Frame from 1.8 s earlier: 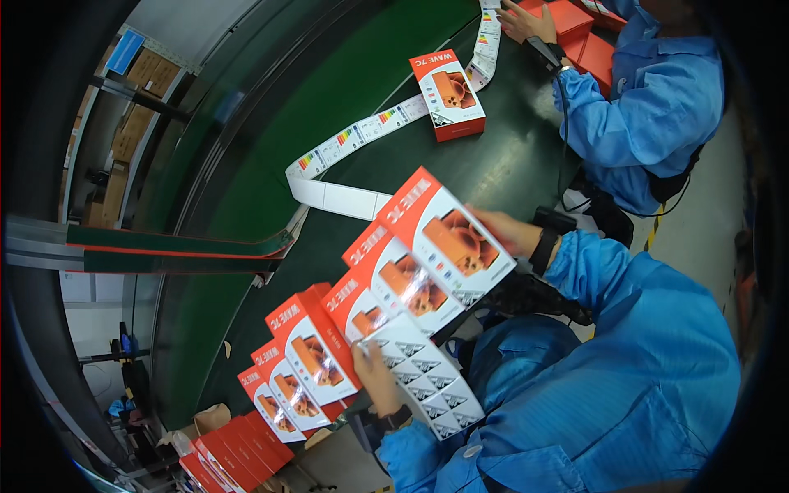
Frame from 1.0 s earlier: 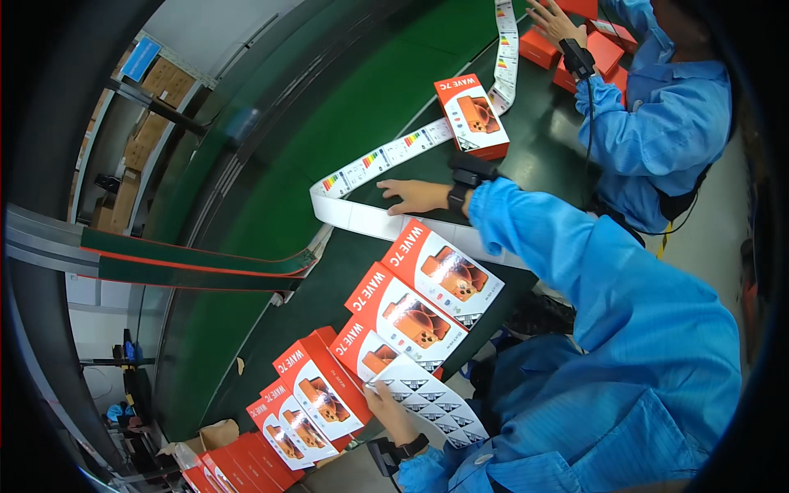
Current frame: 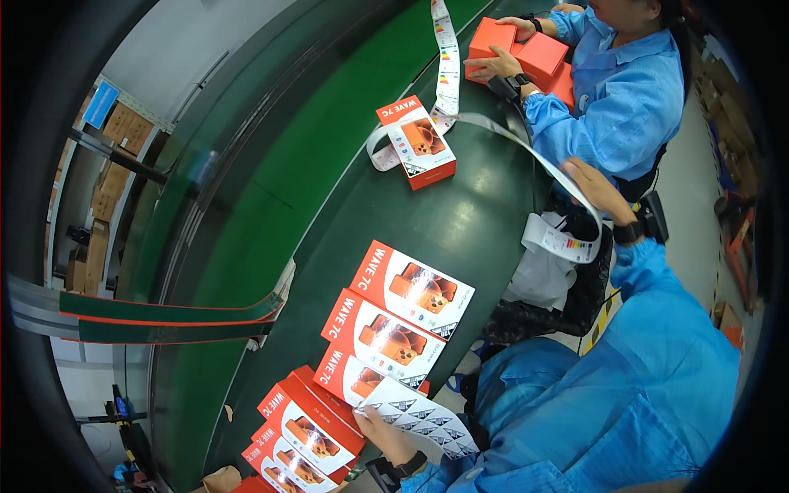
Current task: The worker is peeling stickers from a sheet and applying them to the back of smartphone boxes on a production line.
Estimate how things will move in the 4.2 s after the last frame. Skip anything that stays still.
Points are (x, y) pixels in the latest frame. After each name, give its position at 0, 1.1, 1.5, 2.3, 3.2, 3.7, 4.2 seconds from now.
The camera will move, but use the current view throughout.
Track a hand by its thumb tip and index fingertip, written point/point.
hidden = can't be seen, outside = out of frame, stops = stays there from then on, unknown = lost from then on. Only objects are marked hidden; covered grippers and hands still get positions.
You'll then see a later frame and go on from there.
white sheet of triangular stickers: (422, 417) (423, 399) (416, 392) outside outside outside outside
long strip of energy labels: (475, 120) (387, 219) stops
row of red phone boxes: (387, 338) (389, 314) stops
left hand: (365, 408)/(366, 399) (370, 409)/(372, 395) (377, 395)/(375, 378) (278, 488)/(274, 474) outside outside outside
right hand: (568, 167)/(566, 178) (423, 345)/(399, 320) (423, 341)/(401, 317) (307, 416)/(306, 374) outside outside outside

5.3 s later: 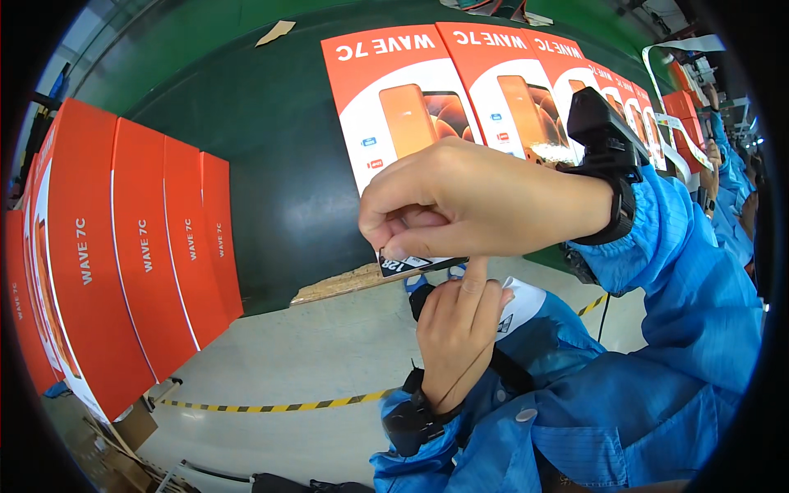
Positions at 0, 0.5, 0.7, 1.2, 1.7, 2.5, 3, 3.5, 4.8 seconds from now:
white sheet of triangular stickers: (515, 306) (518, 304) (520, 306) (459, 347) (537, 353) (514, 319) (583, 287) (563, 252) (573, 300)
black triangular sticker: hidden hidden hidden hidden hidden hidden (539, 200) (521, 199) (522, 191)
left hand: (504, 292)/(489, 295) (504, 293)/(489, 292) (507, 293)/(493, 293) (411, 352)/(406, 347) (525, 337)/(493, 327) (523, 313)/(469, 312) (573, 307)/(562, 295) (565, 269)/(554, 256) (528, 272)/(514, 275)
right hand: (397, 253)/(403, 242) (401, 264)/(395, 244) (392, 227)/(399, 172) (492, 363)/(466, 306) (552, 346)/(538, 317) (544, 310)/(546, 289) (528, 184)/(525, 173) (513, 188)/(507, 178) (551, 253)/(549, 228)

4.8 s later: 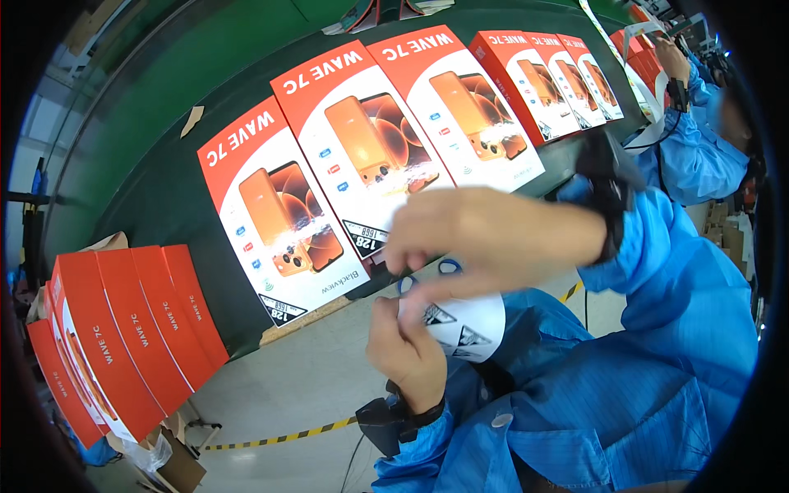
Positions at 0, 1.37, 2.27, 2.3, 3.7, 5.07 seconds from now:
white sheet of triangular stickers: (466, 325) (542, 275) (496, 358) (446, 386) (520, 219) (397, 319)
row of red phone boxes: (367, 145) (367, 145) (346, 159) (336, 166) (577, 75) (577, 75)
black triangular sticker: hidden (487, 205) (468, 209) stops
left hand: (415, 303)/(412, 303) (532, 243)/(516, 252) (465, 300)/(443, 291) (404, 331)/(389, 305) (476, 193)/(459, 191) (382, 319)/(370, 314)
right hand: (414, 291)/(412, 264) (475, 202)/(477, 192) (464, 134)/(464, 83) (469, 120)/(471, 65) (546, 267)/(526, 181) (321, 279)/(320, 271)

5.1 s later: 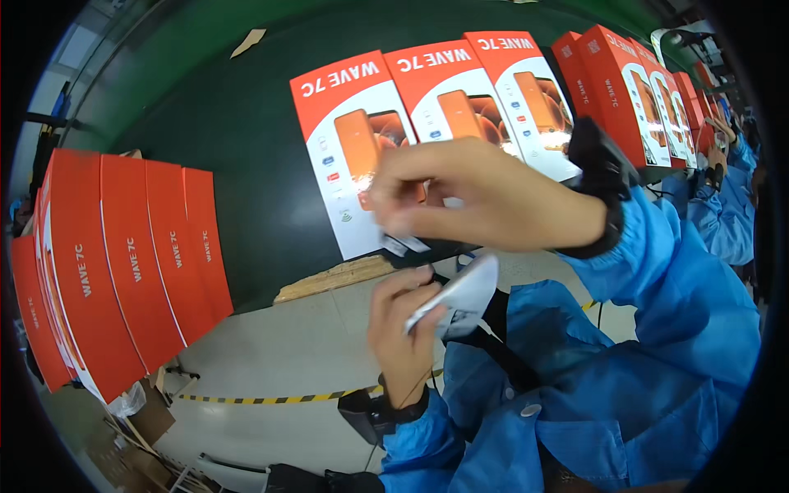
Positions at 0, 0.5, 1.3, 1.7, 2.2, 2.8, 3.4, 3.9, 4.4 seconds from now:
white sheet of triangular stickers: (459, 299) (461, 286) (462, 289) (440, 323) (482, 294) (527, 254) (524, 265) (477, 296) (523, 312)
black triangular sticker: (402, 243) (353, 249) (355, 243) (350, 240) stops
black triangular sticker: hidden hidden hidden hidden (463, 199) (449, 202) (436, 203) (451, 194) (451, 194)
left hand: (442, 296)/(429, 288) (456, 278)/(440, 271) (453, 276)/(440, 271) (390, 307)/(402, 293) (427, 285)/(430, 289) (516, 239)/(496, 246) (513, 245)/(498, 246) (409, 267)/(417, 262) (479, 290)/(464, 284)
right hand: (404, 233)/(405, 224) (348, 239)/(355, 229) (347, 218)/(344, 176) (420, 310)/(408, 289) (465, 185)/(464, 177) (447, 190)/(444, 183) (441, 208)/(430, 181) (493, 303)/(470, 249) (531, 287)/(522, 268)

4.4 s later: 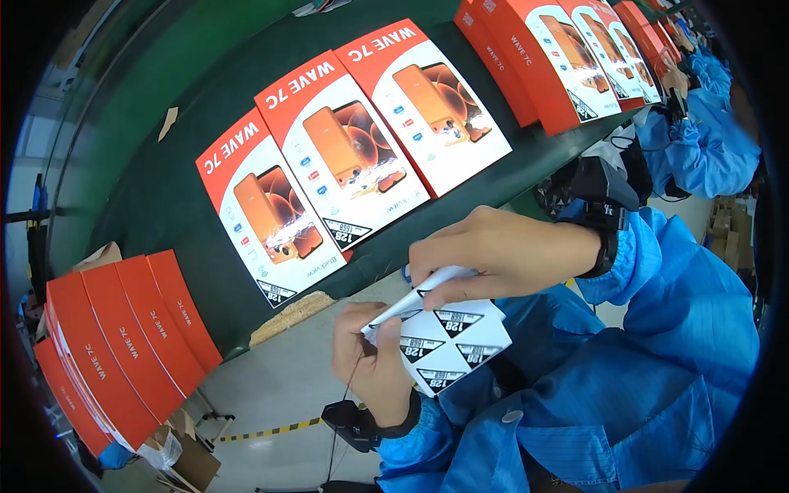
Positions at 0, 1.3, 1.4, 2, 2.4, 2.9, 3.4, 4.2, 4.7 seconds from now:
white sheet of triangular stickers: (444, 333) (494, 241) (493, 242) (491, 242) (493, 245) (495, 247) (495, 246) (495, 244) (499, 255)
left hand: (396, 317)/(382, 313) (486, 256)/(476, 242) (486, 258)/(476, 243) (485, 260)/(473, 249) stops
right hand: (439, 311)/(434, 289) (413, 190)/(415, 185) (408, 189)/(413, 184) (399, 197)/(404, 191) stops

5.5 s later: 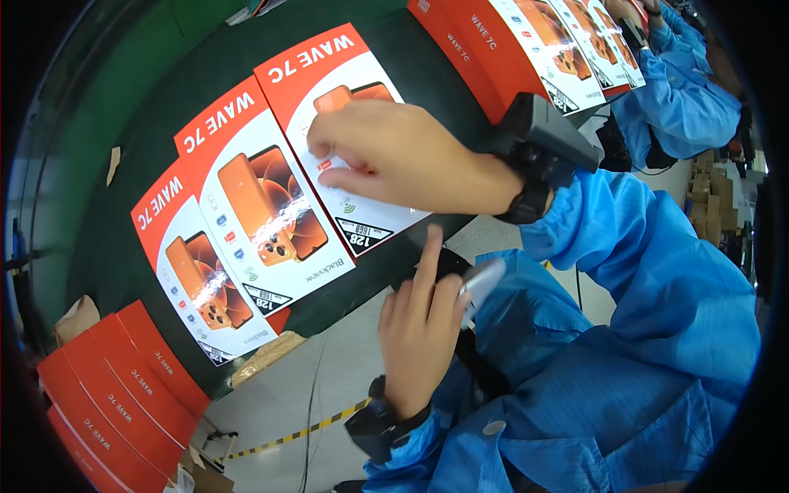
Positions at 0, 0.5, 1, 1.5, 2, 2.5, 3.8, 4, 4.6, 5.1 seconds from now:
white sheet of triangular stickers: (481, 286) (239, 343) (519, 293) (570, 185) outside (164, 473) hidden hidden hidden hidden
row of red phone boxes: (261, 203) (258, 202) outside (554, 15) stops
tall stack of red phone boxes: (113, 401) (113, 401) (113, 401) (113, 401) (113, 401) (95, 385) (214, 187) (167, 198) hidden hidden
black triangular sticker: (265, 299) (265, 299) (576, 130) hidden hidden hidden hidden hidden hidden hidden
black triangular sticker: (362, 235) (362, 235) (641, 100) hidden hidden hidden hidden hidden hidden hidden
left hand: (458, 290)/(443, 288) (187, 322)/(190, 299) (446, 174)/(380, 179) (498, 86)/(485, 53) outside (149, 480)/(138, 460) (142, 314)/(147, 281) (133, 413)/(124, 379) outside unknown
right hand: (346, 196)/(325, 147) (358, 168)/(371, 73) (677, 46)/outside (639, 39)/(641, 11) (362, 454)/(315, 439) (126, 327)/(131, 296) (465, 24)/(390, 21) (564, 60)/(484, 23) unknown

